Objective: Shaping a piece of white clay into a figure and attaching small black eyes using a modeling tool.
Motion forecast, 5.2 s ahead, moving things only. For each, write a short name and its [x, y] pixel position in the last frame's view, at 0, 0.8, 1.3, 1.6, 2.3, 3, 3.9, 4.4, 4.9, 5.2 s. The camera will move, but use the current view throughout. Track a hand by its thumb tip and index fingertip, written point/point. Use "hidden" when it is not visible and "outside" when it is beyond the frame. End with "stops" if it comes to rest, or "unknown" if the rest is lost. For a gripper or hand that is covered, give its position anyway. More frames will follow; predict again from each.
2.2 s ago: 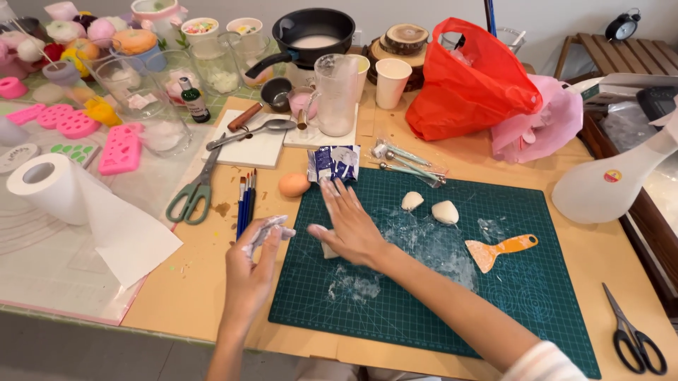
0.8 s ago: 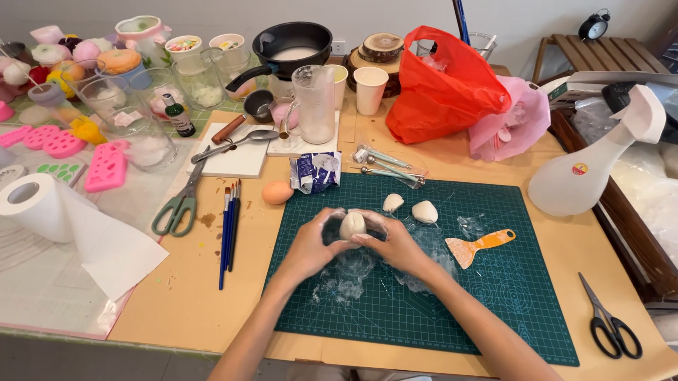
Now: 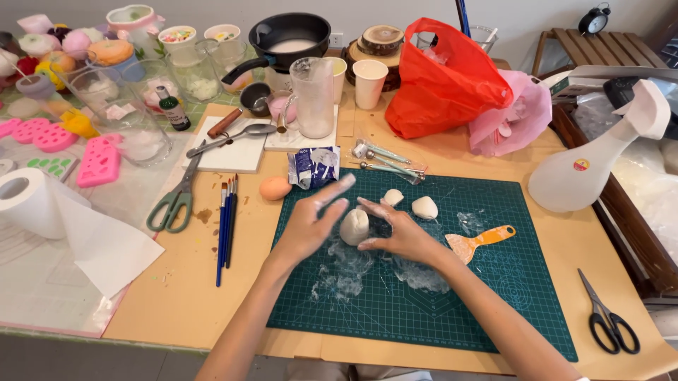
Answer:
large white clay lump: [355, 226] [355, 213] [357, 223] [355, 221] [356, 221] [357, 219] [366, 208] [379, 215] [385, 205] [383, 215]
left hand: [347, 208]/[354, 183] [370, 210]/[354, 194] [363, 239]/[364, 206] [359, 239]/[363, 202] [361, 233]/[358, 209] [362, 237]/[362, 203] [366, 233]/[360, 198] [370, 234]/[373, 205] [374, 212]/[377, 199] [378, 209]/[378, 206]
right hand: [360, 250]/[357, 204] [345, 248]/[358, 208] [352, 249]/[355, 219] [355, 252]/[357, 213] [356, 243]/[351, 217] [352, 248]/[354, 213] [368, 225]/[359, 210] [381, 224]/[372, 206] [385, 215]/[379, 198] [391, 210]/[381, 205]

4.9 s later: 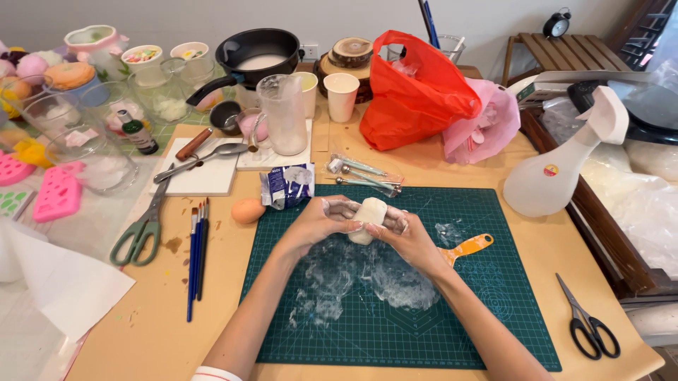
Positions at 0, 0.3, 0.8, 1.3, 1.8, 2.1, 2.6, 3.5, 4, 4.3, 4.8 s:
large white clay lump: [369, 218] [367, 228] [382, 211] [392, 203] [390, 206] [377, 216] [376, 216] [333, 225] stops
left hand: [358, 226]/[361, 212] [362, 223]/[362, 219] [377, 236]/[362, 189] [367, 215]/[357, 179] [367, 212]/[368, 186] [358, 211]/[364, 196] [369, 238]/[357, 194] [329, 218]/[339, 192] [322, 215]/[337, 204] [329, 213]/[329, 206] [328, 212]/[326, 210]
right hand: [369, 229]/[362, 211] [375, 223]/[365, 217] [392, 207]/[383, 197] [392, 210]/[392, 192] [381, 218]/[393, 194] [369, 232]/[393, 175] [375, 232]/[370, 204] [352, 249]/[362, 203] [356, 236]/[359, 205] [343, 212]/[339, 202] [338, 216]/[333, 203]

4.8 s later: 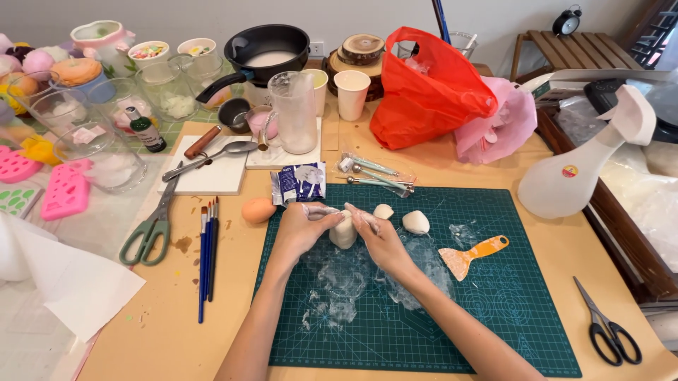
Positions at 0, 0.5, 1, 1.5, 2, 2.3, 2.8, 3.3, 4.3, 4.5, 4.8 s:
small white block-shaped tool with black mark: [346, 164] [346, 164] [346, 164] [358, 122] [332, 208] [326, 208] [306, 204] [282, 189] [328, 180] [336, 183] [344, 187]
small clear plastic wrapper: [351, 162] [351, 162] [351, 162] [358, 120] [328, 195] [322, 196] [302, 194] [277, 186] [222, 177] [283, 203] [286, 288]
left hand: [341, 217]/[338, 215] [337, 218]/[336, 213] [303, 177]/[304, 171] [301, 172]/[304, 168] [320, 177]/[320, 169] [321, 179]/[322, 179] [287, 172]/[295, 176] [241, 162]/[255, 165] [249, 172]/[239, 174] [269, 203]/[253, 194] [281, 211]/[255, 220]
right hand: [351, 221]/[345, 207] [349, 224]/[345, 208] [371, 139]/[374, 139] [368, 114]/[363, 119] [339, 172]/[334, 173] [330, 178]/[328, 177] [320, 189]/[319, 187] [335, 170]/[331, 165] [342, 192]/[333, 184] [356, 188]/[339, 189] [363, 188]/[341, 196]

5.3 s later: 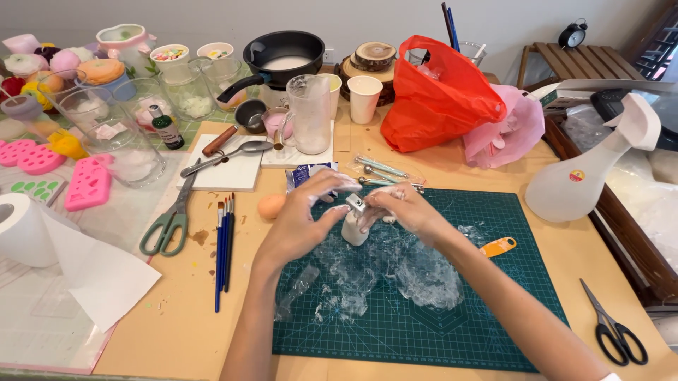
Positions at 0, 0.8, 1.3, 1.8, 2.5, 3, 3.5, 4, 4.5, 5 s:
small white block-shaped tool with black mark: [356, 202] [353, 204] [361, 208] [359, 205] [356, 204] [351, 205] [355, 207] [356, 206] [326, 191] [326, 194]
left hand: [345, 208]/[350, 185] [353, 222]/[353, 188] [356, 223]/[337, 201] [349, 217]/[340, 204] [350, 215]/[340, 204] [348, 213]/[344, 208] [351, 221]/[344, 208] [353, 219]/[345, 206] [319, 198]/[322, 197] [316, 200]/[318, 200]
right hand: [374, 195]/[362, 209] [367, 196]/[358, 198] [374, 197]/[362, 202] [372, 199]/[361, 200] [368, 199]/[359, 197] [369, 207]/[364, 203] [364, 219]/[366, 211] [361, 217]/[368, 210] [389, 198]/[392, 193] [451, 188]/[448, 179]

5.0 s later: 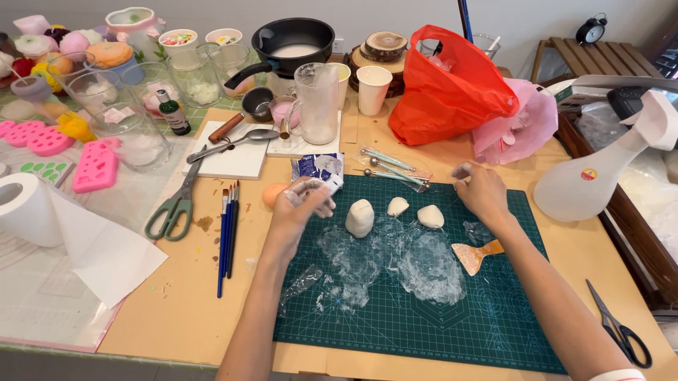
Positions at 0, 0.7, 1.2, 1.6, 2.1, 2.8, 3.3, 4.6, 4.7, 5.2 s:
small white block-shaped tool with black mark: [334, 184] [357, 200] [357, 202] [357, 202] [357, 203] [358, 203] [358, 205] [357, 211] stops
tiny white tab: [462, 179] [452, 190] stops
left hand: [324, 190]/[326, 190] [352, 208]/[346, 200] [352, 212]/[348, 201] [351, 205]/[347, 199] [353, 208]/[348, 201] [353, 210]/[349, 203] [352, 212]/[347, 209] [354, 217]/[348, 216] [354, 217]/[347, 216] [346, 220]/[344, 207]
right hand: [458, 182]/[456, 173] [368, 201]/[359, 193] [368, 203]/[359, 198] [366, 204]/[359, 199] [368, 204]/[360, 199] [366, 207]/[359, 202] [365, 209]/[358, 203] [366, 215]/[360, 210] [366, 215]/[359, 210] [362, 226]/[363, 184]

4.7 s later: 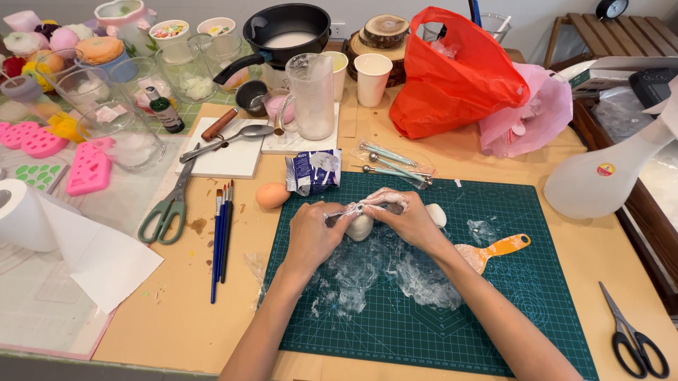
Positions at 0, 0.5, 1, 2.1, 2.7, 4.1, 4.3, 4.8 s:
small white block-shaped tool with black mark: [358, 207] [353, 207] [355, 209] [280, 200] [300, 199] [372, 169] [414, 150] [379, 146]
left hand: [355, 215]/[348, 213] [347, 218]/[345, 204] [341, 217]/[341, 210] [264, 208]/[275, 204] [292, 202]/[292, 207] [383, 187]/[378, 167] [426, 167]/[422, 152] [388, 157]/[386, 147]
right hand: [368, 211]/[361, 206] [364, 224]/[365, 179] [348, 236]/[356, 204] [451, 271]/[435, 256] [498, 172]/[521, 148] [525, 141]/[520, 130] [508, 150]/[504, 143] [509, 148]/[517, 147]

